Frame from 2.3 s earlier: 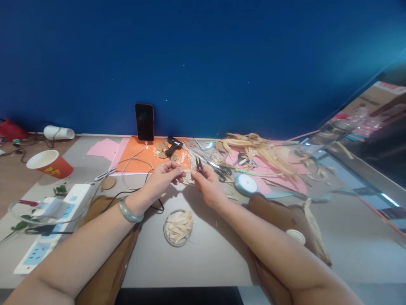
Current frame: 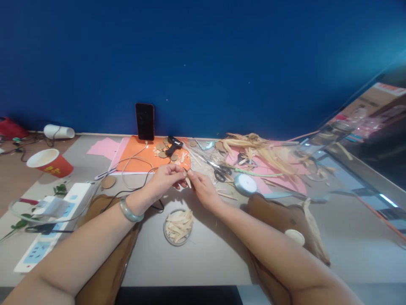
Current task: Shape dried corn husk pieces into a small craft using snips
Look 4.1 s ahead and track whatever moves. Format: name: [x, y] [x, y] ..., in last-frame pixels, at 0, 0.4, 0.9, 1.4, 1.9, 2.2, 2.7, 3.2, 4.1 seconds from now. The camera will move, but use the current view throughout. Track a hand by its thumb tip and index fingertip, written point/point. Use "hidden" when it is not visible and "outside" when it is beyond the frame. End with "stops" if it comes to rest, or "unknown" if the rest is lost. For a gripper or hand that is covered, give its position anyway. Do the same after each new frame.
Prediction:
small dark thread snips: [190, 176] [199, 166] [200, 166] [202, 166] [201, 164] [201, 165] [204, 165] [199, 169] [198, 171]
small pale corn husk piece: [188, 180] [187, 189] [187, 212] hidden hidden hidden hidden hidden hidden
left hand: [189, 174]/[183, 176] [189, 185]/[186, 187] [187, 204]/[186, 202] [184, 172]/[184, 170] [183, 166]/[187, 166] [184, 168]/[181, 166] [182, 163]/[177, 159] [184, 163]/[181, 166] [185, 166]/[180, 167]
right hand: [188, 170]/[192, 187] [201, 160]/[195, 174] [202, 158]/[197, 172] [205, 157]/[198, 170] [204, 159]/[198, 170] [192, 168]/[192, 166] [192, 167]/[195, 172] [188, 172]/[190, 177] [187, 173]/[190, 178]

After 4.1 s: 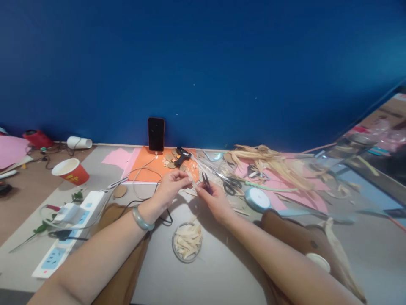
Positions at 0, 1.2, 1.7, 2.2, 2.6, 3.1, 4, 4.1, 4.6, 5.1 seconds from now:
small dark thread snips: [207, 184] [200, 186] [199, 186] [199, 186] [199, 187] [199, 186] [207, 183] [205, 183] [204, 181] [199, 185]
small pale corn husk piece: [193, 182] [196, 186] [196, 188] [197, 189] [197, 190] [197, 190] [197, 186] [196, 185] [194, 183] [189, 177]
left hand: [194, 178]/[189, 179] [197, 181]/[193, 184] [197, 183]/[193, 185] [198, 183]/[193, 185] [197, 183]/[193, 186] [197, 184]/[193, 186] [197, 185]/[193, 186] [196, 183]/[192, 183] [196, 182]/[192, 184] [194, 177]/[190, 180]

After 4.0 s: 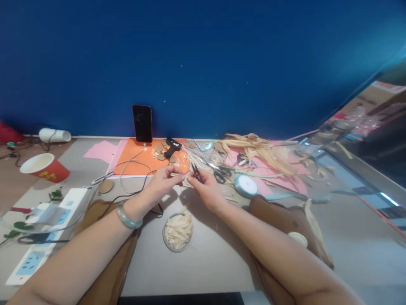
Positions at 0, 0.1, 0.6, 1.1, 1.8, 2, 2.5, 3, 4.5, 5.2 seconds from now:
small dark thread snips: [197, 174] [195, 174] [194, 171] [189, 176] [188, 176] [188, 176] [187, 176] [197, 170] [189, 179] [195, 174]
small pale corn husk piece: [187, 177] [186, 176] [184, 174] [178, 168] [178, 168] [178, 168] [178, 170] [176, 168] [187, 180] [186, 179]
left hand: [187, 176]/[183, 177] [186, 174]/[182, 174] [186, 172]/[181, 175] [183, 168]/[180, 171] [183, 169]/[179, 173] [183, 169]/[180, 173] [183, 170]/[180, 173] [182, 168]/[181, 173] [187, 176]/[185, 188] [188, 182]/[184, 187]
right hand: [187, 176]/[191, 180] [187, 176]/[191, 180] [186, 175]/[189, 179] [191, 171]/[186, 183] [190, 171]/[185, 185] [189, 172]/[185, 185] [189, 172]/[186, 185] [198, 164]/[192, 178] [189, 173]/[192, 189] [187, 175]/[190, 180]

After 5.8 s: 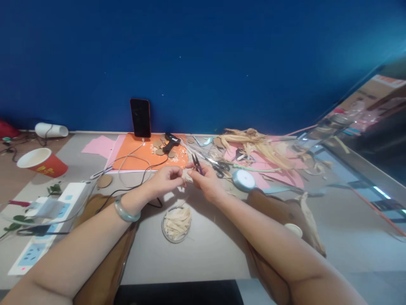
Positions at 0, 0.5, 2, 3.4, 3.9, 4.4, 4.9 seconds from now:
small dark thread snips: [197, 165] [198, 165] [184, 171] [194, 164] [206, 159] [214, 154] [229, 147]
small pale corn husk piece: [187, 175] [183, 172] [176, 163] [182, 170] [179, 166] [180, 211] hidden
left hand: [185, 182]/[182, 183] [182, 173]/[180, 173] [182, 166]/[176, 169] [184, 171]/[182, 173] [184, 168]/[183, 171] [173, 215]/[168, 218] [158, 169]/[160, 167]
right hand: [187, 171]/[188, 168] [188, 170]/[192, 172] [184, 169]/[185, 181] [187, 168]/[189, 172] [196, 161]/[198, 162] [203, 157]/[207, 158] [216, 149]/[222, 151]

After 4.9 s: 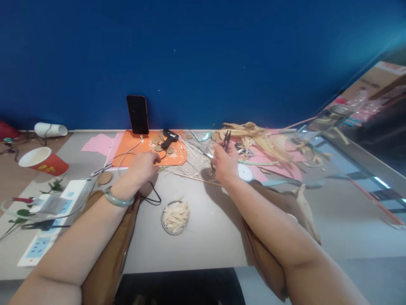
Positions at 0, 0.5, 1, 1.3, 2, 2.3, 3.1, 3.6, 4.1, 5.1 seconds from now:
small dark thread snips: [226, 141] [233, 140] [196, 163] [191, 171] [189, 179] [191, 176] [188, 197] [186, 181] [201, 172] [224, 148]
left hand: [157, 165]/[159, 162] [159, 169]/[160, 170] [169, 174]/[170, 172] [173, 201]/[175, 199] [177, 194]/[178, 196] [178, 193]/[177, 196] [168, 213]/[167, 214] [168, 199]/[166, 201] [173, 194]/[172, 196] [175, 187]/[176, 185]
right hand: [213, 143]/[219, 145] [220, 140]/[225, 143] [192, 170]/[194, 168] [190, 179]/[190, 176] [195, 181]/[194, 182] [197, 179]/[196, 180] [186, 211]/[185, 209] [188, 187]/[188, 188] [210, 174]/[207, 172] [227, 151]/[231, 148]

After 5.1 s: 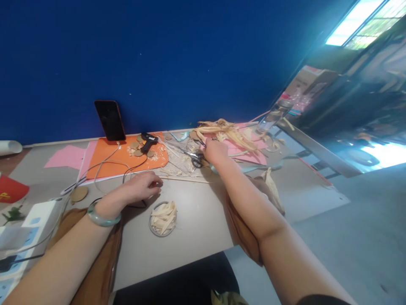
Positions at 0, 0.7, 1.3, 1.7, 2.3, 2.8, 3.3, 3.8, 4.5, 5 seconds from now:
black-handled scissors: [192, 157] [190, 155] [180, 159] [167, 221] [165, 218] stops
tapered dried corn husk strip: hidden hidden hidden hidden hidden hidden [199, 138] [186, 143] [197, 132] hidden
light blue ribbon spool: [214, 169] [214, 169] [214, 169] [214, 169] [214, 169] [216, 171] [202, 162] stops
left hand: [159, 189]/[161, 187] [159, 189]/[160, 190] [156, 186]/[163, 179] [156, 182]/[158, 179] [158, 183]/[158, 180] [158, 183]/[158, 179] [160, 179]/[159, 177] [164, 173]/[164, 170] [166, 179]/[164, 176] [158, 179]/[157, 176]
right hand: [204, 148]/[207, 144] [197, 160]/[195, 155] [187, 163]/[184, 157] [183, 209]/[176, 206] [178, 209]/[173, 210] [209, 167]/[206, 163] [197, 144]/[197, 146] [186, 142]/[191, 146] [199, 138]/[200, 140] [198, 166]/[199, 161]

